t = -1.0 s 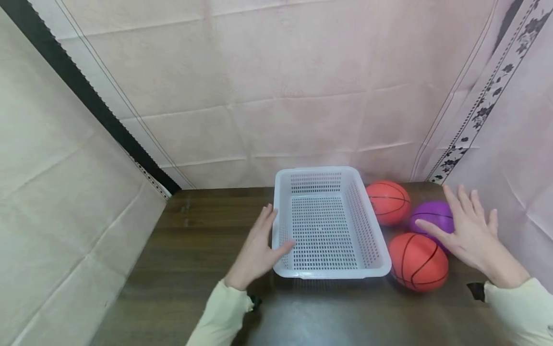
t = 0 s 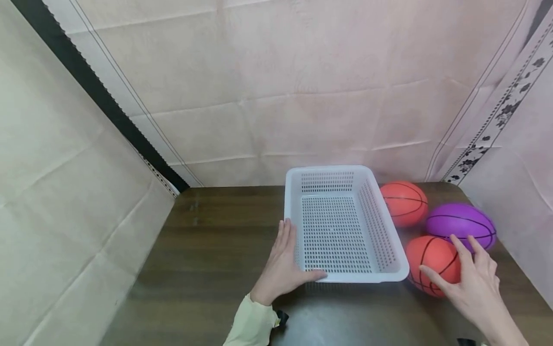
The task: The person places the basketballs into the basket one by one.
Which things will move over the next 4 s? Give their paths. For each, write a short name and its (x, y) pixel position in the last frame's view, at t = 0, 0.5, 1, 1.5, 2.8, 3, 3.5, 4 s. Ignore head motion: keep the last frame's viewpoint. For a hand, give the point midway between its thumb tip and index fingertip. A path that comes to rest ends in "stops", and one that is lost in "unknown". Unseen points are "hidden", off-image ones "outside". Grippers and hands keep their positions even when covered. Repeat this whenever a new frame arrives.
orange mini basketball: (434, 265) (432, 264) (435, 265) (439, 254) (432, 227) (425, 226) (407, 225) (390, 229)
right hand: (437, 251) (431, 255) (437, 255) (444, 245) (435, 220) (428, 219) (410, 221) (391, 228)

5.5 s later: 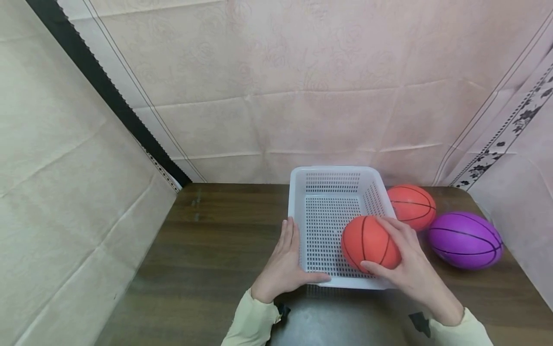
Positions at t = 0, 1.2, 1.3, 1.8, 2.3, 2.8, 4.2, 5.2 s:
right hand: (368, 242) (360, 244) (360, 244) (358, 244) (357, 245) (356, 246) (398, 215) (483, 216)

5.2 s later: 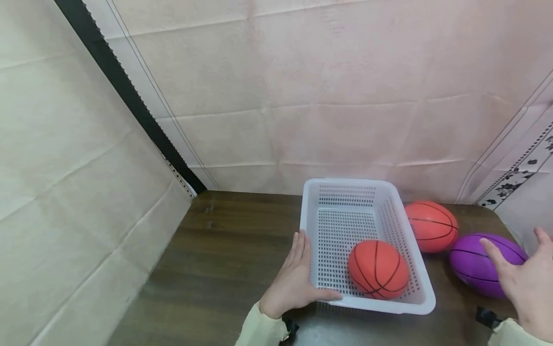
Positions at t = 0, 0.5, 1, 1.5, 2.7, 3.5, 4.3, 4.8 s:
purple mini basketball: (484, 263) (484, 263) (481, 259) (482, 260) (489, 262) (499, 257) (503, 241) (493, 231)
right hand: (512, 238) (497, 244) (490, 245) (489, 247) (501, 252) (509, 247) (512, 235) (504, 226)

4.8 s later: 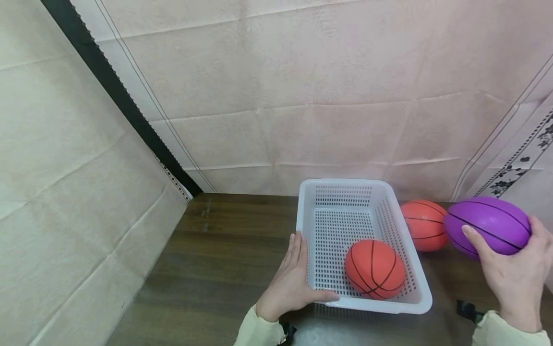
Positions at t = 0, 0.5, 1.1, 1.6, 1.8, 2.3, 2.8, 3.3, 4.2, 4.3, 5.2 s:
purple mini basketball: (487, 229) (482, 224) (476, 220) (459, 219) (453, 218) (439, 219) (430, 220) (422, 222) (412, 225) (411, 225) (331, 210)
right hand: (498, 224) (493, 221) (485, 219) (468, 217) (461, 218) (447, 219) (437, 220) (427, 222) (417, 225) (417, 225) (436, 221)

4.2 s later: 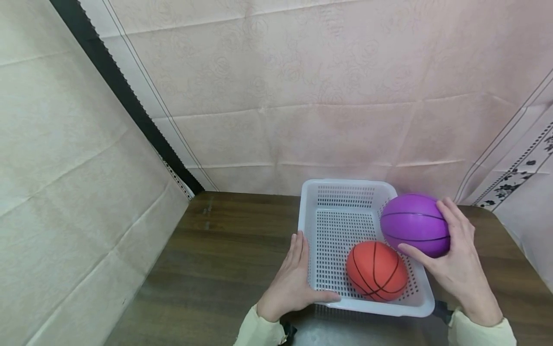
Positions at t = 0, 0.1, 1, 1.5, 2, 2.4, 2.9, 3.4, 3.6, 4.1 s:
purple mini basketball: (416, 227) (415, 227) (333, 210) stops
right hand: (421, 227) (420, 227) (439, 223) (449, 223) (449, 225) (447, 227) (444, 227) (440, 227) stops

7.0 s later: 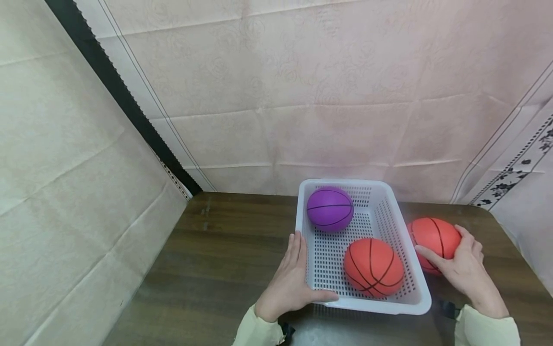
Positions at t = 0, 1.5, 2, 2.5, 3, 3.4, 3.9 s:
orange mini basketball: (435, 244) (457, 233) (468, 230) (465, 233) (458, 238) (440, 249) (434, 257)
right hand: (440, 237) (468, 228) (479, 225) (477, 225) (467, 228) (447, 237) (437, 242)

